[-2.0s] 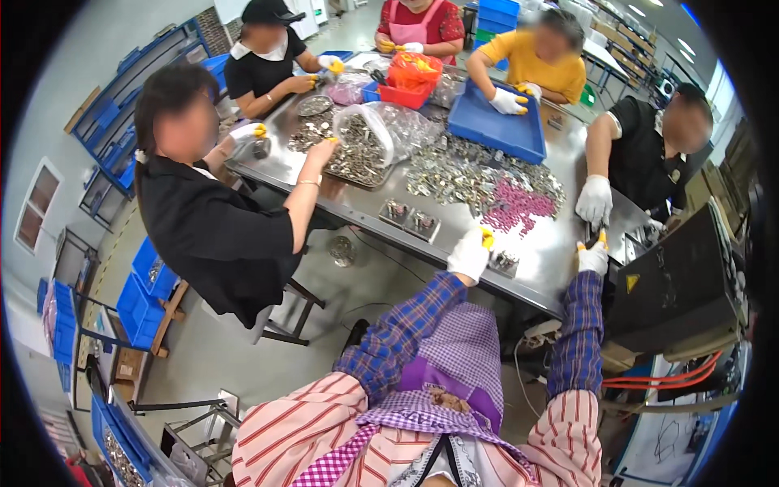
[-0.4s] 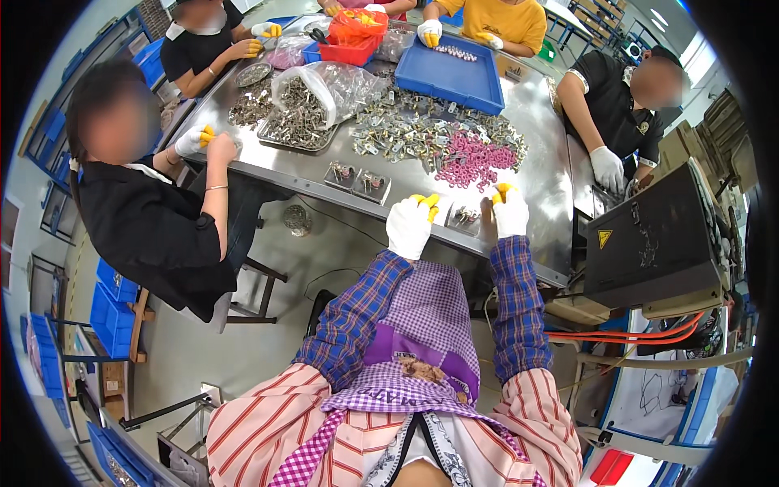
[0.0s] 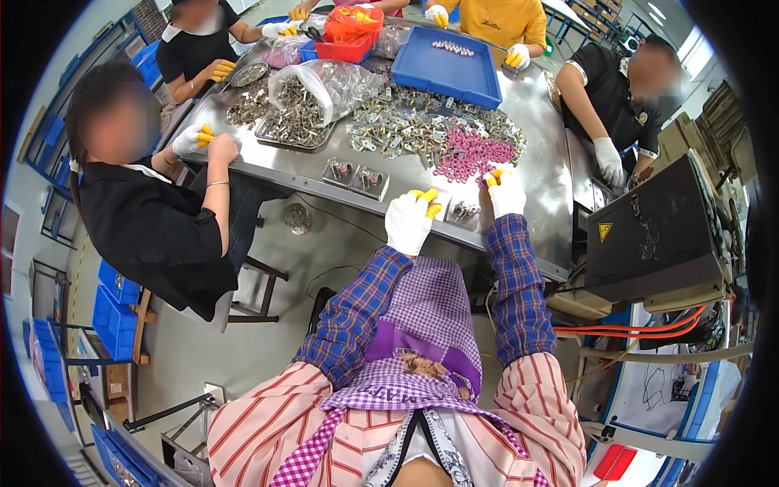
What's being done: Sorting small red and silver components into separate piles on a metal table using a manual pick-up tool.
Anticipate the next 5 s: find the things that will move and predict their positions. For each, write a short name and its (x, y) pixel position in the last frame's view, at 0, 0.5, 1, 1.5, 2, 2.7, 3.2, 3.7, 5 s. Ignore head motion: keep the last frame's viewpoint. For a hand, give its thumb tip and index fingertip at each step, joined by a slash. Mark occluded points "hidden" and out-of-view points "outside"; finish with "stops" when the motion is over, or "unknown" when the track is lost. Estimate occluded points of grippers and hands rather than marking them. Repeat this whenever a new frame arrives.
metal assembly jig block: (464, 213) (464, 212) (468, 216) (536, 199) (549, 187) hidden hidden hidden hidden
metal assembly jig block: (370, 181) (370, 181) (370, 181) (370, 181) (407, 195) (460, 212) (461, 212) (461, 215) (468, 212)
metal assembly jig block: (340, 172) (340, 172) (340, 172) (340, 172) (374, 185) (436, 203) stops
metal assembly jig block: hidden hidden (239, 151) (292, 161) (345, 174) (397, 192) stops
left hand: (433, 207)/(429, 196) (430, 198)/(425, 193) (459, 207)/(454, 195) (314, 153)/(302, 148) (330, 160)/(321, 162) (383, 150)/(378, 149) (434, 199)/(430, 166) (452, 232)/(448, 203) (463, 204)/(454, 199)
right hand: (487, 184)/(489, 178) (471, 215)/(473, 206) (464, 227)/(469, 208) (532, 213)/(545, 203) (542, 194)/(556, 191) (486, 187)/(489, 180) (471, 214)/(470, 205) stops

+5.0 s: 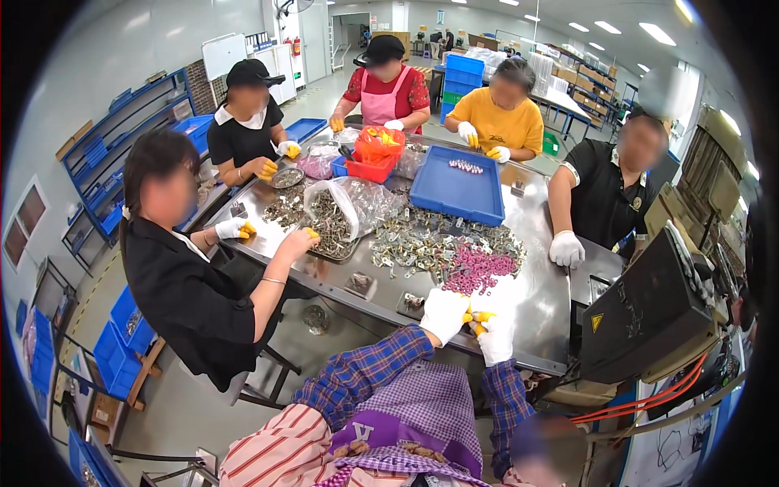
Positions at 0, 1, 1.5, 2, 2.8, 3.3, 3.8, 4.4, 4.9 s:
metal assembly jig block: (472, 321) (549, 302) (548, 297) hidden hidden hidden hidden hidden hidden
metal assembly jig block: (413, 303) (440, 317) (457, 319) (488, 327) (487, 328) (490, 331) (495, 323) (495, 337) (548, 294)
metal assembly jig block: (360, 284) (413, 306) (429, 310) (459, 320) stops
metal assembly jig block: hidden (388, 297) (407, 301) (431, 311) stops
left hand: (466, 314)/(459, 310) (378, 285)/(363, 281) (399, 295)/(383, 291) (398, 279)/(390, 267) (411, 277)/(410, 268) (486, 351)/(475, 330) (481, 322)/(474, 316) (490, 312)/(485, 307) (405, 263)/(404, 261)
right hand: (471, 327)/(474, 318) (541, 307)/(555, 301) (542, 301)/(558, 296) (513, 303)/(519, 294) (499, 329)/(501, 320) (496, 332)/(497, 325) (492, 330)/(495, 321) (490, 343)/(496, 324) (544, 300)/(555, 297)

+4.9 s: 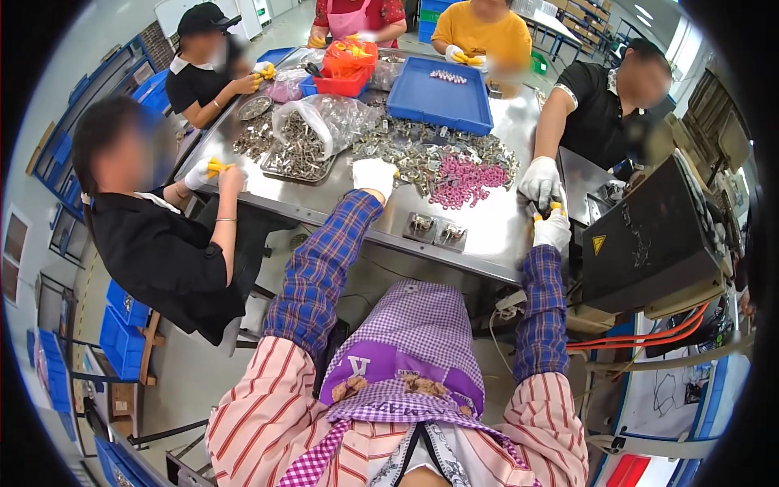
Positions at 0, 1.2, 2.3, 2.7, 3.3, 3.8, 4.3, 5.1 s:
metal assembly jig block: (452, 235) (452, 234) (503, 225) (539, 206) (540, 203) (543, 201) hidden hidden
metal assembly jig block: (420, 226) (420, 226) (416, 221) (468, 238) stops
left hand: (387, 177)/(386, 175) (418, 201)/(416, 195) (408, 205)/(407, 192) (422, 201)/(425, 189) (428, 216)/(426, 207) (429, 226)/(427, 220) (429, 228)/(427, 222) (454, 244)/(450, 225)
right hand: (540, 215)/(552, 213) (458, 234)/(461, 226) (502, 239)/(511, 222) (534, 211)/(547, 206) (534, 211)/(546, 204) (537, 209)/(549, 202) (499, 202)/(500, 192) (482, 242)/(482, 233)

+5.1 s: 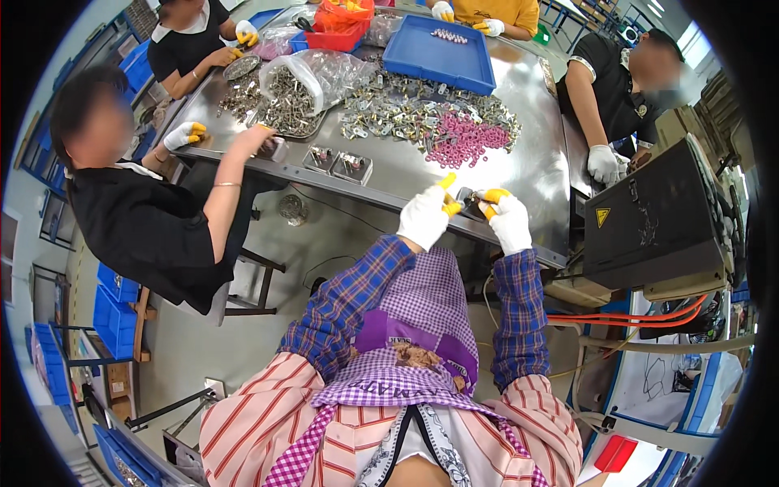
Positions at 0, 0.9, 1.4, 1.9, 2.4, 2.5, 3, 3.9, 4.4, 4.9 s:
metal assembly jig block: (471, 203) (476, 204) (476, 203) (472, 204) (479, 203) (477, 204) (472, 201) (545, 172) (546, 175) hidden
metal assembly jig block: (273, 149) (273, 149) (273, 149) (273, 149) (273, 149) (273, 149) (273, 149) (273, 149) (273, 149) (328, 157)
left hand: (453, 207)/(448, 186) (460, 222)/(458, 196) (454, 219)/(454, 200) (454, 213)/(449, 196) (471, 189)/(463, 185) (470, 190)/(464, 185) (452, 183)/(454, 165) (516, 353)/(551, 315) (451, 236)/(452, 201) (312, 139)/(298, 135)
right hand: (483, 206)/(483, 196) (480, 206)/(479, 194) (480, 208)/(478, 197) (480, 207)/(482, 196) (477, 203)/(480, 190) (477, 206)/(481, 194) (471, 217)/(478, 197) (535, 178)/(550, 179) (541, 181)/(556, 175) (546, 168)/(566, 164)

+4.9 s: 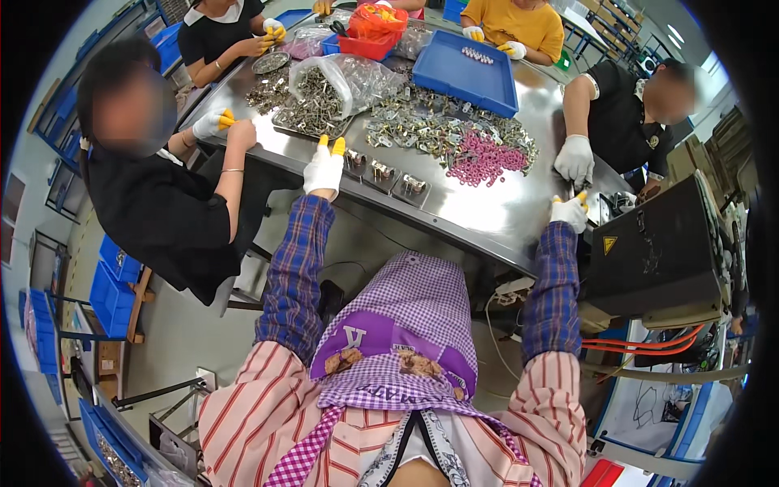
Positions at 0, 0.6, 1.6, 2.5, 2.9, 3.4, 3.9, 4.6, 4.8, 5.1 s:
metal assembly jig block: (411, 189) (454, 207) (476, 217) (481, 225) (541, 202) (557, 195) hidden hidden hidden hidden
metal assembly jig block: (381, 175) (424, 195) hidden hidden (448, 204) (449, 205) (480, 221) (481, 222) (484, 222) (487, 221)
metal assembly jig block: (353, 163) (395, 183) (416, 190) (416, 190) (416, 190) (426, 192) (481, 206) stops
metal assembly jig block: hidden hidden (376, 174) (376, 174) (381, 178) (390, 181) (422, 195) stops
left hand: (340, 143)/(325, 138) (383, 164)/(374, 160) (471, 194)/(473, 187) (469, 209)/(472, 201) (376, 144)/(363, 131) (384, 163)/(370, 158) (377, 146)/(367, 139) (446, 174)/(446, 167) (471, 191)/(468, 186) (480, 202)/(475, 197)
right hand: (559, 197)/(579, 194) (509, 199)/(514, 194) (483, 221)/(486, 209) (477, 235)/(485, 217) (534, 207)/(548, 206) (549, 199)/(565, 200) (512, 189)/(517, 181) (495, 220)/(499, 212) (491, 221)/(493, 214) (488, 224)/(491, 211)

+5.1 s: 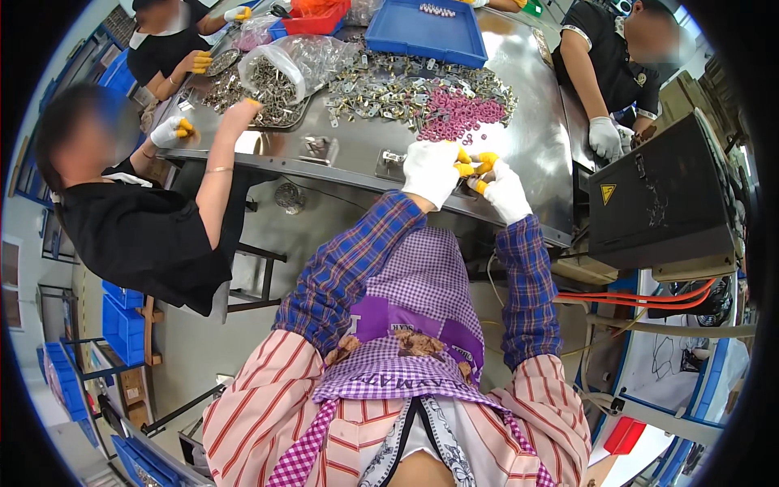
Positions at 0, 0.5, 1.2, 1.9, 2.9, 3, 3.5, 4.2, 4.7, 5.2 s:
metal assembly jig block: (471, 181) (476, 186) (539, 147) (543, 145) hidden hidden hidden hidden hidden hidden
metal assembly jig block: (436, 176) (436, 176) (436, 176) (436, 176) (436, 176) (436, 176) (460, 180) (474, 190) (541, 146) (541, 143)
metal assembly jig block: (392, 164) (392, 164) (392, 164) (392, 164) (392, 164) (392, 164) (392, 164) (416, 168) (430, 171) (467, 184)
metal assembly jig block: (318, 149) (318, 149) (318, 149) (345, 154) (390, 164) (390, 164) (390, 164) (390, 164) (401, 165) (432, 174)
left hand: (459, 162)/(453, 158) (466, 176)/(457, 166) (415, 125)/(402, 124) (318, 138)/(316, 129) (377, 131)/(374, 124) (392, 133)/(388, 123) (442, 161)/(438, 149) (461, 171)/(456, 157) (390, 151)/(371, 140) (342, 106)/(335, 100)
right hand: (472, 185)/(473, 170) (474, 199)/(478, 173) (533, 156)/(546, 148) (536, 150)/(550, 146) (488, 152)/(490, 146) (485, 149)/(488, 143) (475, 178)/(478, 170) (468, 194)/(474, 175) (533, 154)/(546, 150) (537, 151)/(550, 145)

